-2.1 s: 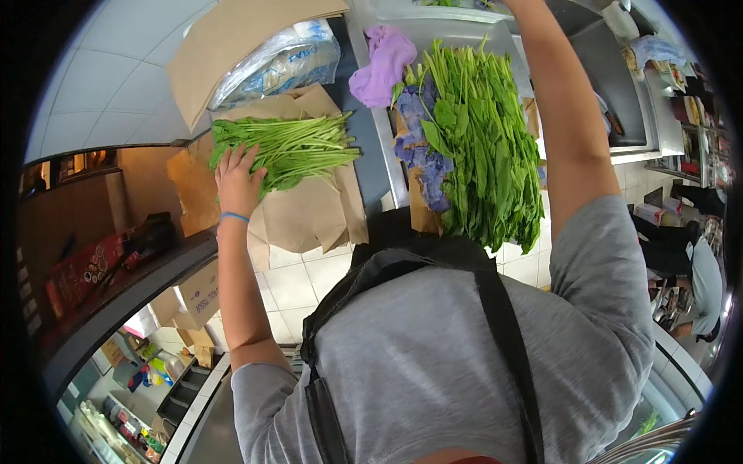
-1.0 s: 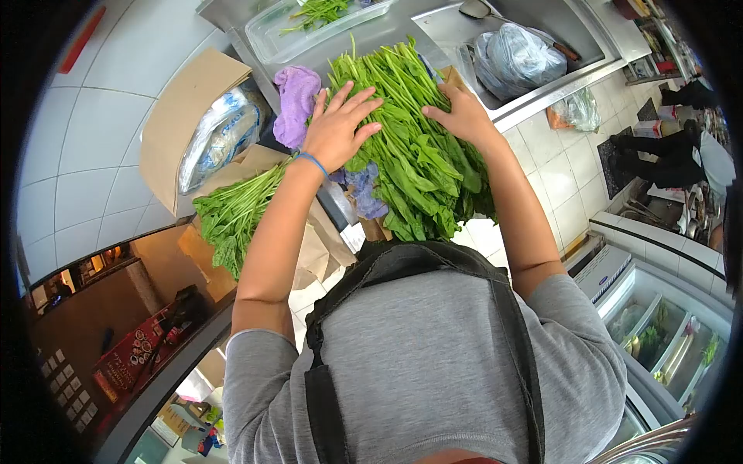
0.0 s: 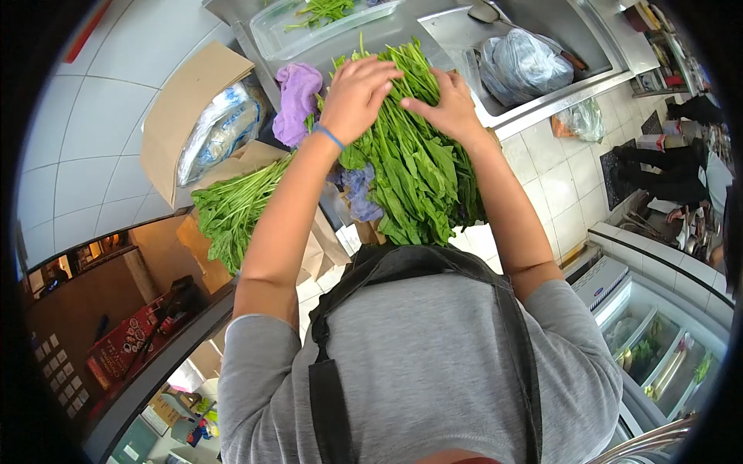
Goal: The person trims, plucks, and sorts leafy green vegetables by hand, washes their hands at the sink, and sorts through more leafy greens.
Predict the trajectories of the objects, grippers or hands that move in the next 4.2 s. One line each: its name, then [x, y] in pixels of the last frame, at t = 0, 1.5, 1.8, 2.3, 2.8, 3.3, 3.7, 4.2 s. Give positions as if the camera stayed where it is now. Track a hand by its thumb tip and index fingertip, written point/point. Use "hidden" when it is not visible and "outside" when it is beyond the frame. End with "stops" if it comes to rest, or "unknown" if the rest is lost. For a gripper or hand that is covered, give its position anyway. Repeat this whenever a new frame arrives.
bunch of leafy green stalks: hidden hidden hidden [482, 110] [456, 109] [437, 123] [407, 133] [360, 134]
left hand: [392, 89]/[399, 75] [405, 119]/[405, 109] [406, 116]/[407, 103] [408, 112]/[410, 101] [436, 80]/[431, 77] [411, 86]/[414, 77] [369, 102]/[376, 79] [349, 88]/[366, 70]
right hand: [413, 101]/[438, 72] [451, 98]/[448, 87] [439, 102]/[445, 87] [482, 98]/[466, 84] [453, 100]/[445, 79] [441, 103]/[440, 79] [427, 98]/[425, 81] [307, 65]/[270, 23]

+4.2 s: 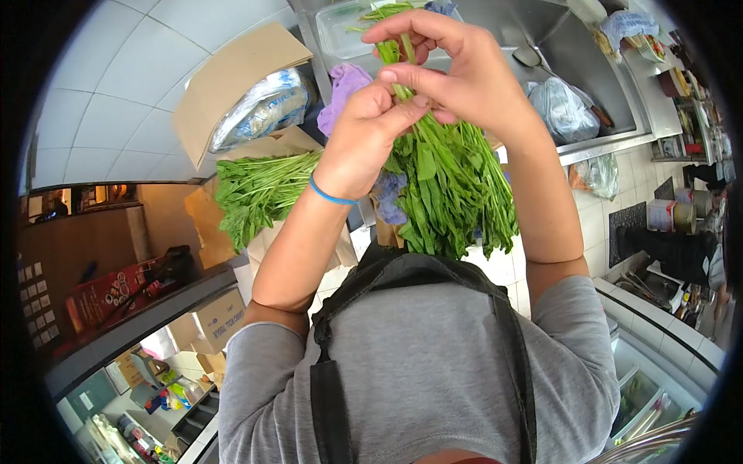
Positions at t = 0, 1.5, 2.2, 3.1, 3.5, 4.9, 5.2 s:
bunch of leafy green stalks: [425, 137] [378, 118] [397, 124] [346, 101] [280, 112] [216, 173] [251, 185]
left hand: [424, 97]/[438, 86] [363, 80]/[382, 75] [350, 73]/[370, 69] [379, 22]/[392, 33] [269, 47]/[289, 48] [229, 159]/[226, 150] [292, 174]/[287, 160]
right hand: [399, 67]/[380, 22] outside [412, 90]/[405, 93] [422, 5]/[411, 2] outside [508, 104]/[502, 81] [477, 113]/[464, 91]

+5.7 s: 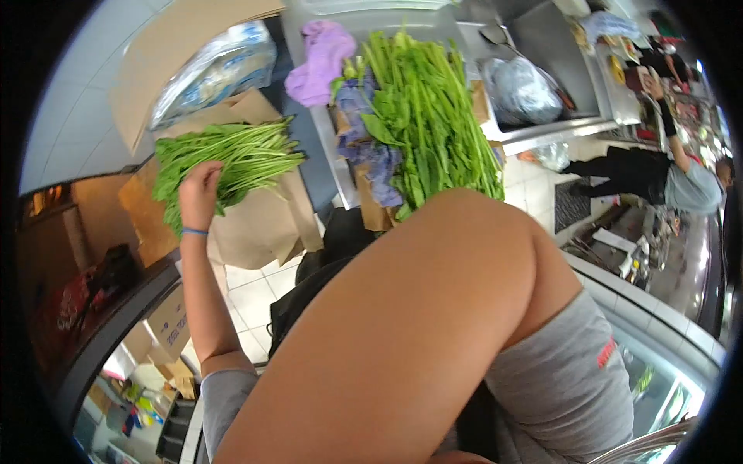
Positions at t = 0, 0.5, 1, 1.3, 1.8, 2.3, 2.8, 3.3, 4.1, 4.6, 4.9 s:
bunch of long leafy green stalks: hidden hidden hidden hidden hidden hidden hidden hidden hidden [499, 134] [483, 137]
left hand: [216, 173]/[218, 165] [213, 161]/[213, 151] [229, 160]/[232, 147] [235, 180]/[236, 171] [252, 148]/[251, 143] [245, 167]/[246, 160] [226, 152]/[225, 145] [227, 193]/[229, 180] [424, 125]/[439, 111] [471, 97]/[467, 76] [484, 92]/[470, 78]
right hand: [227, 325]/[205, 331] [269, 312]/[244, 305] [499, 191]/[489, 178] [499, 199]/[490, 186] [426, 186]/[413, 176] [265, 162]/[267, 160] [246, 30]/[249, 32] outside [454, 100]/[465, 88] [506, 100]/[489, 93] [494, 107]/[477, 92]

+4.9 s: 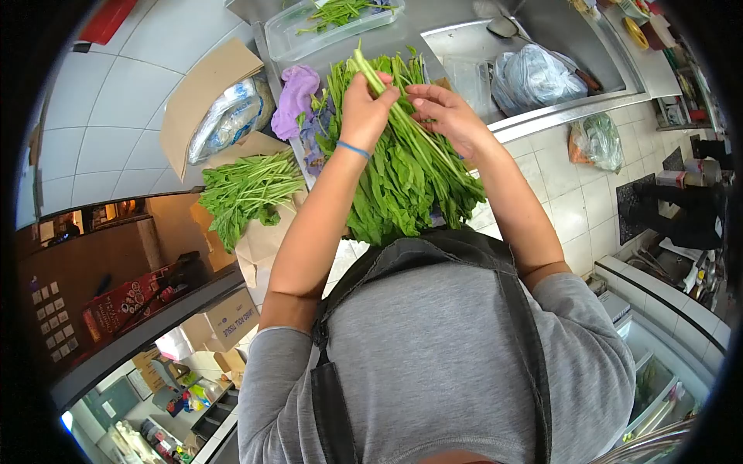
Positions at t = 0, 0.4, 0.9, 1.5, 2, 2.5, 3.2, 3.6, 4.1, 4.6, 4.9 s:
bunch of long leafy green stalks: [418, 133] [414, 143] [426, 149] [342, 137] [334, 140] [248, 152] [144, 238] [246, 224] [259, 215] stops
left hand: [398, 89]/[387, 81] [382, 90]/[377, 75] [395, 86]/[396, 81] [188, 61]/[223, 34] [266, 47]/[278, 31] [111, 150]/[120, 137] [92, 230]/[98, 220] [277, 210]/[281, 200] [272, 248]/[268, 237] [263, 234]/[258, 218] [259, 228]/[259, 219]
right hand: [415, 101]/[406, 91] [415, 119]/[403, 114] [421, 105]/[408, 104] [438, 54]/[427, 50] [326, 59]/[325, 84] [294, 131]/[300, 139] [382, 148]/[379, 141] [449, 168]/[447, 160] [438, 176]/[437, 169] [442, 152]/[441, 146] [418, 101]/[434, 92]

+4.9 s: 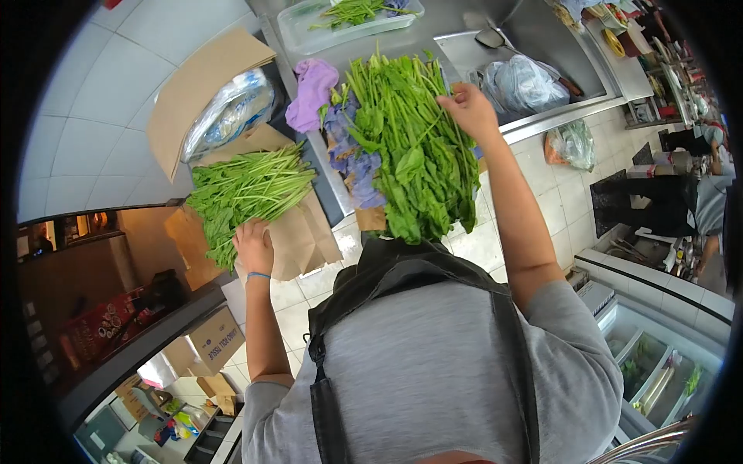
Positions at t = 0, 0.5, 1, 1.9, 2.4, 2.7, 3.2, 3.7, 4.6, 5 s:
small leafy green sprig: hidden hidden [429, 68] [424, 55] [423, 42] [429, 22] [430, 31] [340, 37] hidden hidden
thin green stem: hidden hidden hidden hidden [461, 58] [472, 49] [469, 44] hidden hidden hidden
small bunch of leafy green stalks: hidden hidden hidden hidden hidden hidden hidden hidden [471, 111] [473, 84]
left hand: [266, 232]/[266, 222] [422, 83]/[423, 75] [439, 80]/[423, 77] [431, 59]/[426, 58] [426, 34]/[423, 32] [431, 3]/[430, 0] [447, 26]/[439, 28] [323, 6]/[331, 7] [282, 148]/[280, 130] [473, 57]/[463, 43]
right hand: [446, 101]/[457, 94] [458, 111]/[455, 101] [460, 104]/[451, 98] [442, 71]/[431, 66] [454, 60]/[438, 60] [466, 45]/[447, 48] [466, 40]/[444, 52] [453, 53]/[437, 46] [465, 95]/[457, 83] [465, 65]/[462, 34]

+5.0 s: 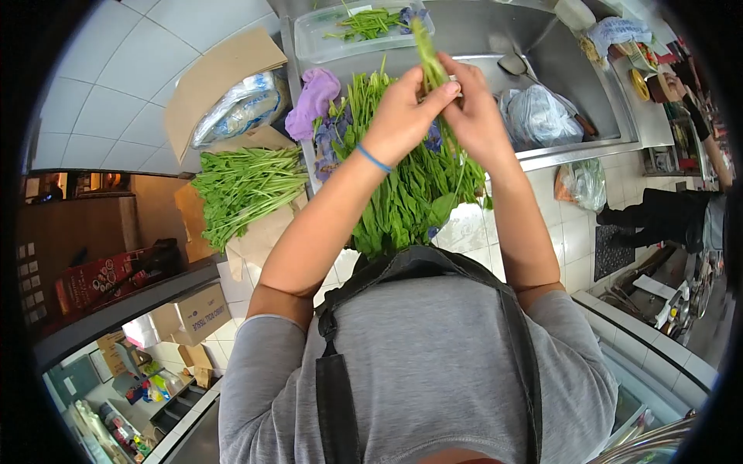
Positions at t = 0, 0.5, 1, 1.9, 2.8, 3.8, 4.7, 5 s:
small bunch of leafy green stalks: [446, 116] [430, 119] [407, 137] [396, 96] [364, 93] [144, 210] hidden hidden
single green leaf with long stem: hidden hidden hidden hidden hidden [356, 148] [311, 90] [270, 118]
left hand: [446, 90]/[443, 73] [400, 84]/[416, 70] [348, 77]/[356, 65] [388, 29]/[388, 24] [335, 15]/[353, 15] [136, 151]/[143, 139] [304, 129]/[300, 128] [244, 139]/[248, 133]
right hand: [441, 97]/[443, 63] [431, 102]/[424, 80] [438, 85]/[431, 65] [411, 5]/outside outside [395, 66]/[390, 67] [347, 135]/[340, 121] [321, 155]/[319, 155]

